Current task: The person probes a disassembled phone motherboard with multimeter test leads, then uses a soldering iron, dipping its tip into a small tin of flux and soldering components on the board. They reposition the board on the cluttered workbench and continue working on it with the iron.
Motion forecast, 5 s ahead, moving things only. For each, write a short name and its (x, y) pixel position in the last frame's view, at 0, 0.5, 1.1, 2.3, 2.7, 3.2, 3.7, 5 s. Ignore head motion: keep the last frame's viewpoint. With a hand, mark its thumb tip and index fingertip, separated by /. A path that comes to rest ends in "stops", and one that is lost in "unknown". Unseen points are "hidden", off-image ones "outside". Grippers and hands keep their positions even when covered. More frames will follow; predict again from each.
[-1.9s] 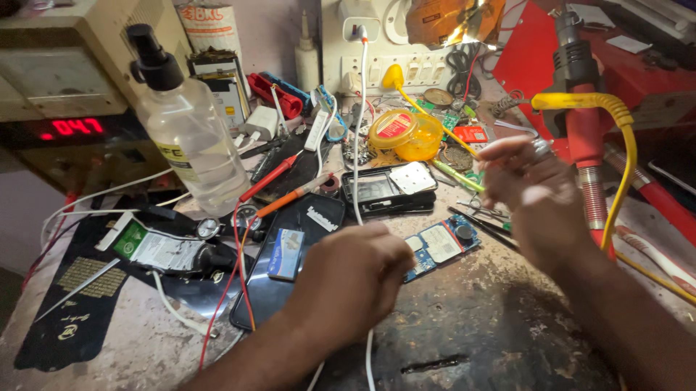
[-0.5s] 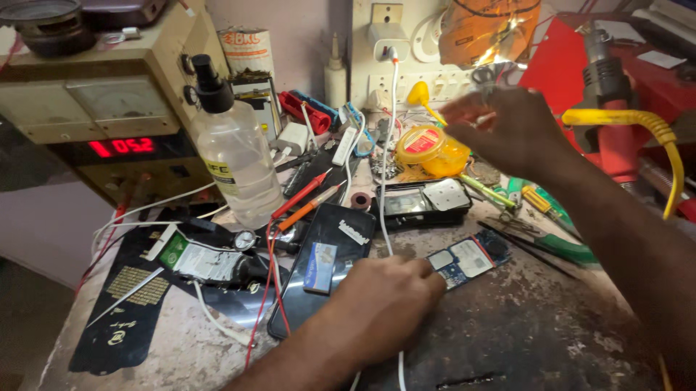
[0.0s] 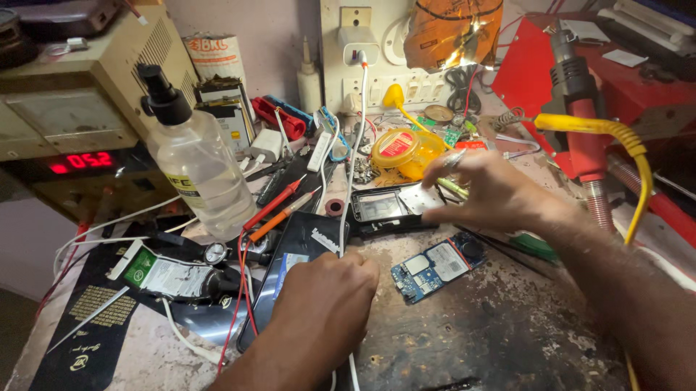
small tin of flux paste: hidden hidden hidden outside outside outside (533, 43) (460, 318)
yellow tin lid with silver inside: hidden hidden hidden outside outside outside (533, 23) (531, 306)
left hand: (350, 300)/(355, 292) (353, 297)/(361, 288) (350, 296)/(351, 295) (383, 282)/(380, 273) (380, 281)/(379, 276) (362, 274)/(357, 271) (360, 285)/(365, 273) (457, 341)/(456, 337)
right hand: (429, 216)/(426, 185) (414, 181)/(420, 146) (401, 172)/(408, 136) (396, 177)/(405, 128) outside/(519, 6) outside (504, 68)/(522, 51) (482, 343)/(476, 324)

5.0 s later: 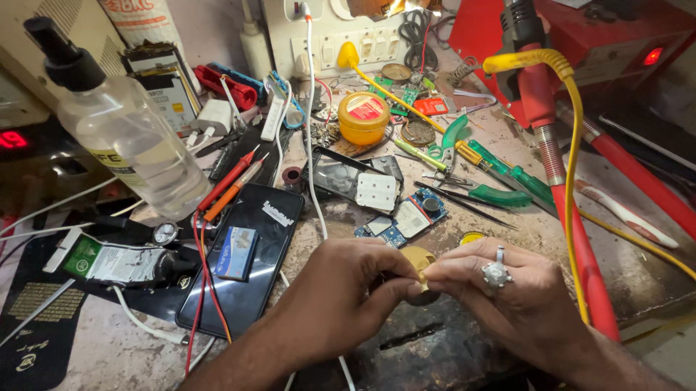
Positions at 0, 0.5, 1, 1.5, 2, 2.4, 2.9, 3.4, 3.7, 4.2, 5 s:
yellow soldering iron: (505, 62) (505, 62) (505, 62) (505, 62) (505, 62) (505, 62) (505, 62) (505, 62) (505, 62) (560, 24) (608, 248)
small tin of flux paste: (416, 268) (416, 272) (416, 272) (416, 272) (416, 272) (416, 272) (415, 269) (422, 254) stops
left hand: (413, 290)/(414, 286) (407, 267)/(402, 266) (408, 268)/(402, 270) (396, 269)/(390, 264) (388, 275)/(384, 274) (389, 275)/(382, 277) (394, 276)/(389, 273) (390, 271)/(385, 270) (391, 271)/(387, 268) (391, 271)/(388, 270) (408, 271)/(404, 270)
right hand: (439, 290)/(432, 272) (460, 278)/(460, 267) (427, 281)/(429, 255) (485, 256)/(485, 248) (469, 283)/(475, 224) (414, 309)/(427, 231) (414, 301)/(428, 228) (426, 281)/(439, 209) (465, 150)/(486, 115) (518, 30)/(532, 43) (641, 241)/(610, 254)

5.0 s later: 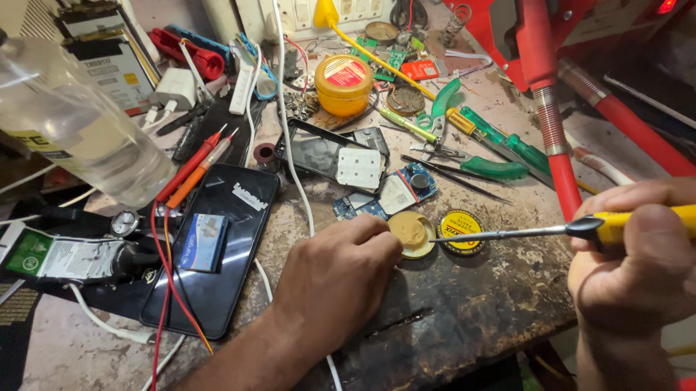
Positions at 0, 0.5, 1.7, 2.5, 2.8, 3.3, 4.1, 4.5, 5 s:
yellow soldering iron: (614, 226) (626, 222) outside (496, 23) stops
metal tweezers: (452, 177) (452, 177) (452, 177) (441, 176) (474, 161) (508, 222) (485, 231) (493, 229) (486, 283)
left hand: (393, 257)/(389, 256) (382, 261)/(378, 255) (326, 256)/(325, 254) (372, 265)/(365, 263) (377, 270)/(369, 268) (382, 268)/(376, 266) (381, 269)/(374, 267) (373, 263)/(368, 262) (355, 258)/(347, 264)
right hand: (653, 217)/(616, 231) (670, 236)/(626, 220) outside (453, 192)/(462, 180) (491, 175)/(492, 177) (479, 237)/(487, 209) (465, 242)/(469, 223) (470, 238)/(477, 221) (464, 276)/(474, 256)

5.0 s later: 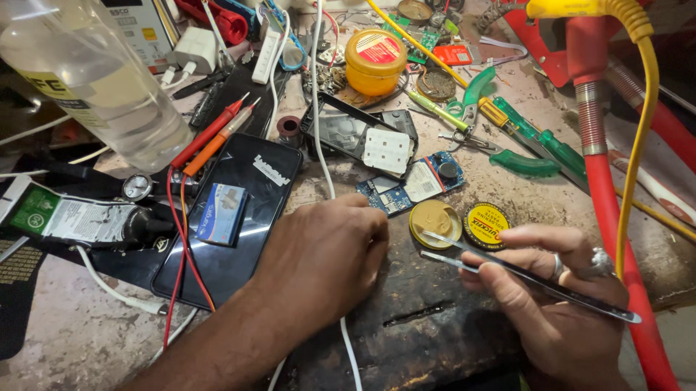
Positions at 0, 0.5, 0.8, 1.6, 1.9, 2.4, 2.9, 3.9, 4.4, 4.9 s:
yellow tin lid with silver inside: (487, 225) (487, 225) (488, 225) (433, 270) (427, 281) (436, 286) (433, 283) (420, 279) (426, 279) (426, 280)
metal tweezers: (533, 279) (610, 296) (552, 215) (516, 251) (550, 278) (525, 328) (521, 302) (498, 314) (499, 329) (498, 329)
left hand: (381, 243)/(371, 249) (380, 241)/(372, 241) (383, 236)/(375, 235) (381, 223)/(373, 221) (408, 261)/(406, 257) (415, 281)/(401, 285) (411, 267)/(402, 269) (391, 258)/(388, 254) (407, 275)/(392, 282) (406, 276)/(392, 283)
right hand: (493, 271)/(506, 251) (548, 245)/(536, 233) (485, 254)/(518, 222) (467, 269)/(479, 263) (555, 312)/(526, 255) (503, 331)/(510, 303) (488, 315)/(488, 294) (463, 318)/(465, 295) (480, 327)/(488, 307) (471, 320)/(484, 302)

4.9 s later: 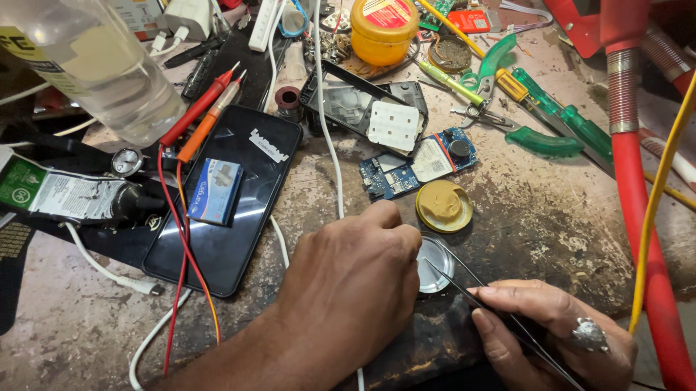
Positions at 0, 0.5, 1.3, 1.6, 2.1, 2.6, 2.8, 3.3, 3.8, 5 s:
metal tweezers: (509, 320) (507, 321) (517, 325) (526, 320) (526, 320) (523, 317) (523, 313) (527, 316) (526, 315) (538, 241)
right hand: (478, 308)/(493, 290) (476, 308)/(493, 287) (488, 312)/(488, 296) (494, 312)/(486, 295) (493, 312)/(485, 296) (495, 316)/(486, 291) (501, 321)/(492, 293) (499, 323)/(490, 298) (497, 322)/(487, 294) (578, 269)/(526, 213)

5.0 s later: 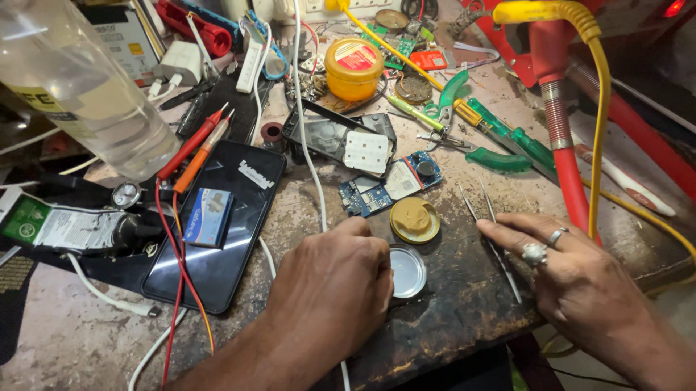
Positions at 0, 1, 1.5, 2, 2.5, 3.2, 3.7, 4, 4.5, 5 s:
yellow soldering iron: (517, 12) outside (572, 183) (540, 197) (534, 197) (519, 190) (519, 196) (518, 193) (521, 192) (512, 192)
right hand: (534, 268)/(484, 221) (548, 7)/(560, 19) (607, 177)/(600, 165) (560, 178)/(554, 177) (553, 179)/(549, 181) (534, 169)/(534, 168) (534, 178)/(540, 177) (533, 175)/(537, 171) (538, 168)/(541, 166) (526, 168)/(535, 166)

